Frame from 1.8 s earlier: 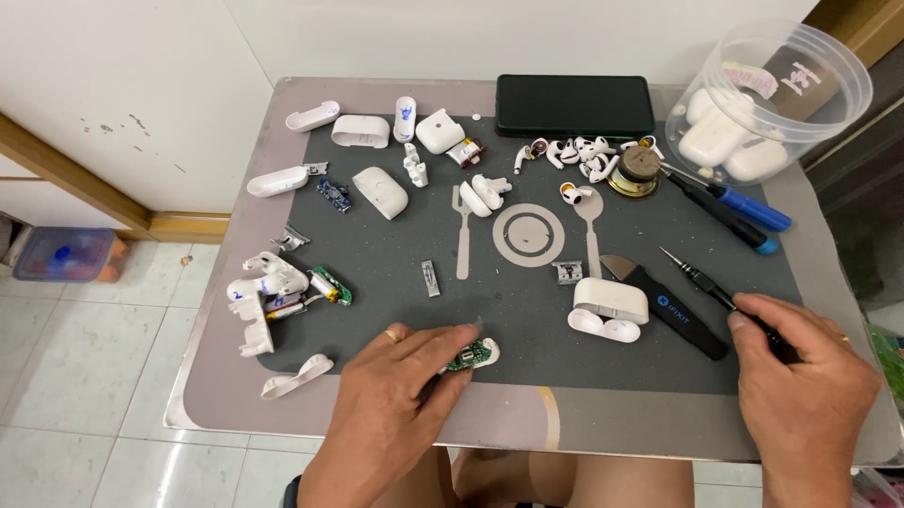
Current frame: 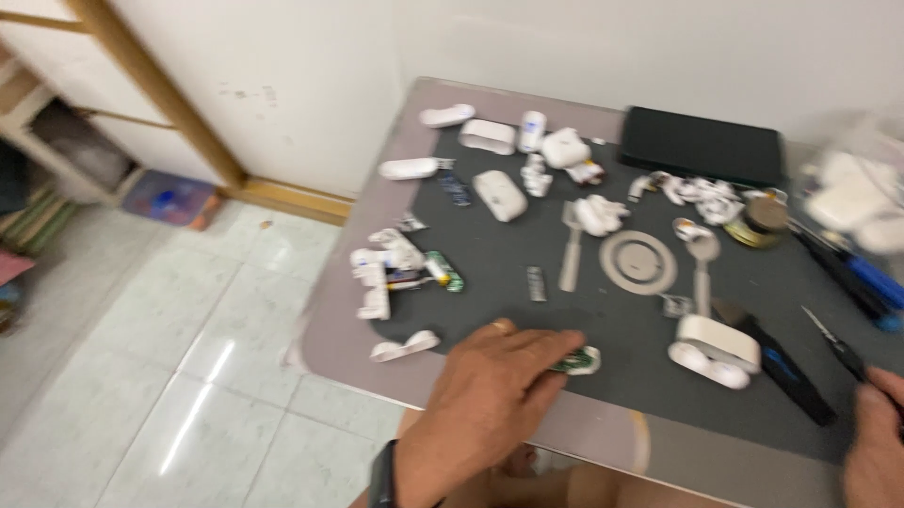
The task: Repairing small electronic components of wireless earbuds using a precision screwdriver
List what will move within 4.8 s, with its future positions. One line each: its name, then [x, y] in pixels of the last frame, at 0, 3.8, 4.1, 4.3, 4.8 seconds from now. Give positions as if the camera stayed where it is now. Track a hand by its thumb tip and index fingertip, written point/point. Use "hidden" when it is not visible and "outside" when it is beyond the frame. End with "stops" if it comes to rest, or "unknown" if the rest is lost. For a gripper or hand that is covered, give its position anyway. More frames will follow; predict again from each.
black precision screwdriver: hidden [811, 418] [798, 408] [783, 406] [773, 412]
white case insert with green circuit board: [573, 361] [558, 327] [558, 327] [558, 327] [586, 353]

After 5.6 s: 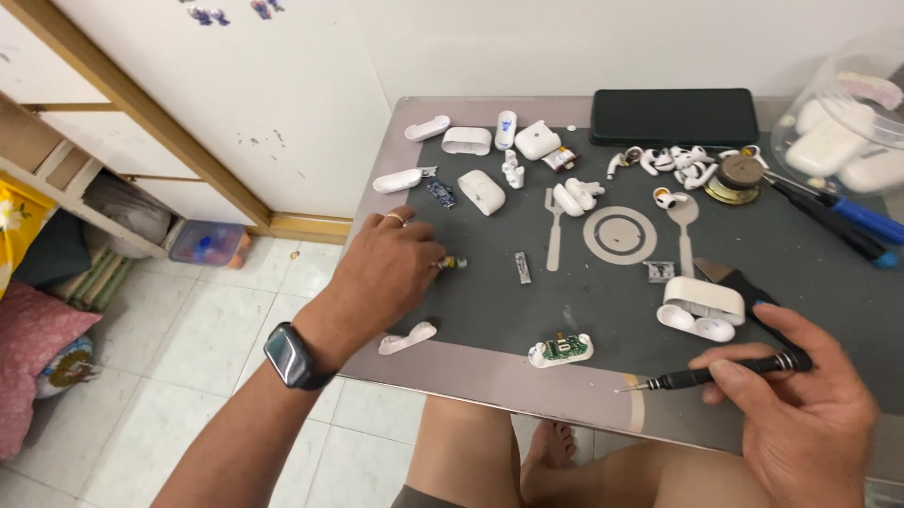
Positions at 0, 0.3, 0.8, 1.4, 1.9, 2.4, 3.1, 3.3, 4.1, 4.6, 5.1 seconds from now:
black precision screwdriver: [718, 373] [711, 372] [711, 369] [719, 373] [721, 384] [610, 427] [599, 431] [657, 414] [857, 300] [862, 308] [862, 308]
green circuit board with battery: [449, 262] [440, 213] [431, 219] [442, 261] [440, 271] stops
white double-cup lid liner: [695, 323] [695, 323] [695, 323] [695, 323] [695, 323] [695, 323] [695, 323] [695, 323] [695, 323] [690, 326] [683, 344]
left hand: [435, 258]/[428, 272] [435, 230]/[445, 222] [422, 232]/[433, 249] [438, 266]/[437, 259] [576, 366]/[567, 336] [558, 351]/[563, 343] [558, 357]/[561, 352] [563, 356]/[562, 341] [552, 360]/[578, 332] [531, 325]/[514, 300] [636, 290]/[662, 261]
right hand: [720, 360]/[757, 310] [718, 362]/[752, 309] [723, 360]/[758, 308] [732, 367]/[778, 314] [731, 366]/[763, 316] [585, 365]/[578, 344] [586, 368]/[577, 349] [706, 357]/[706, 325] [870, 336]/[849, 325] [712, 347]/[717, 333] [711, 365]/[703, 363]

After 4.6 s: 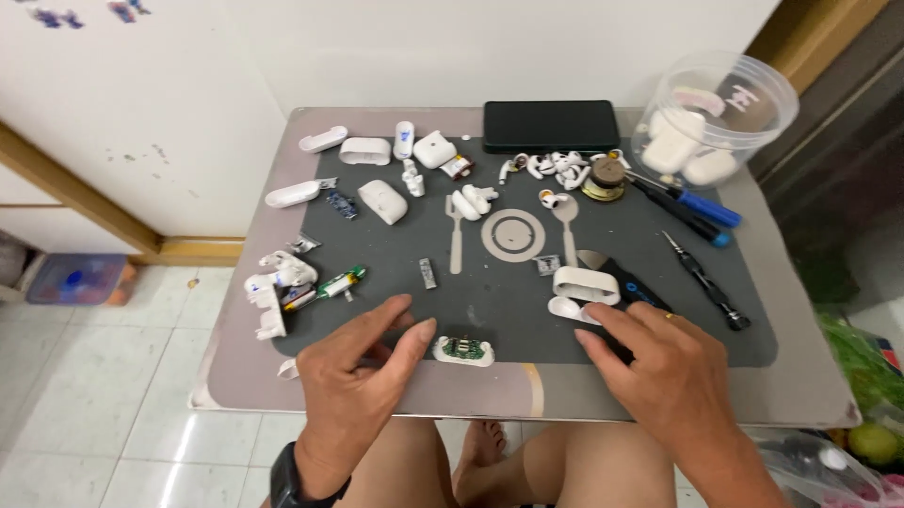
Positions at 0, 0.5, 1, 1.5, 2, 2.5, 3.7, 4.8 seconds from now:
white double-cup lid liner: [572, 309] [570, 327] [600, 329] [603, 326] [612, 334] [613, 330] [631, 333] [624, 341]
small square metal hinge: [547, 264] [544, 265] [532, 274] [508, 287] [509, 287] [513, 288] [544, 289] [524, 287]
left hand: [425, 326]/[407, 303] [526, 282]/[547, 253] [533, 285]/[547, 255] [507, 296]/[521, 289] [507, 300]/[521, 294] [514, 297]/[531, 286] [543, 299]/[534, 296] [451, 213]/[463, 204]
right hand: [591, 326]/[593, 313] [592, 342]/[587, 341] [614, 348]/[609, 321] [612, 344]/[608, 323] [629, 339]/[626, 308] [646, 329]/[636, 314] [659, 324]/[657, 304] [658, 336]/[652, 321]

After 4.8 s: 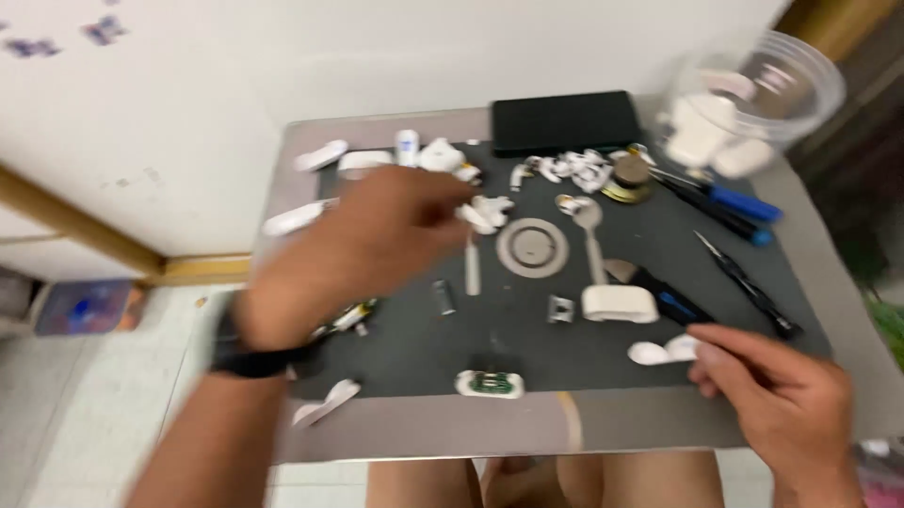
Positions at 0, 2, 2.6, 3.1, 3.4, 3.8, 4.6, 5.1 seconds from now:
white double-cup lid liner: [665, 350] [674, 349] [672, 347] [681, 348] [690, 349] [710, 351] stops
white oval case lid with blue marking: [292, 219] [292, 219] [283, 213] [292, 221] [293, 220] [271, 212] [686, 332] [710, 336]
left hand: [468, 229]/[479, 215] [304, 166]/[297, 144] [294, 226]/[295, 215] [283, 227]/[297, 197] [283, 227]/[291, 201] [278, 223]/[270, 194] [607, 380]/[609, 355] [561, 306]/[583, 277]

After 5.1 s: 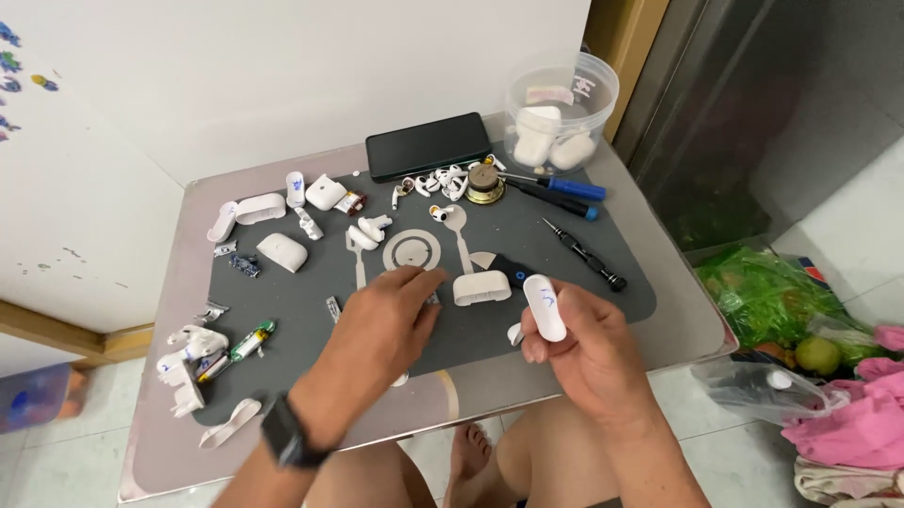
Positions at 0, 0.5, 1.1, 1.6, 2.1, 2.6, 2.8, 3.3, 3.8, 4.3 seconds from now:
small square metal hinge: [432, 298] [405, 342] [421, 338] [439, 337] [443, 318] [460, 341] stops
white oval case lid with blue marking: [544, 308] [505, 310] [486, 314] [479, 345] [471, 336] [481, 335] [479, 337] [468, 338] [474, 335] [474, 333]
left hand: [430, 307]/[444, 279] [412, 352]/[415, 311] [405, 336]/[421, 321] [449, 348]/[449, 326] [443, 335]/[439, 309] [444, 351]/[448, 341] [446, 354]/[443, 337] [446, 352]/[447, 342] [441, 356]/[440, 345] [449, 355]/[441, 349]
right hand: [564, 297]/[533, 284] [517, 316]/[496, 286] [474, 341]/[464, 318] [468, 359]/[467, 331] [477, 341]/[486, 280] [479, 353]/[481, 309] [475, 356]/[474, 314] [475, 351]/[469, 309] [485, 343]/[468, 309] [487, 337]/[466, 306]

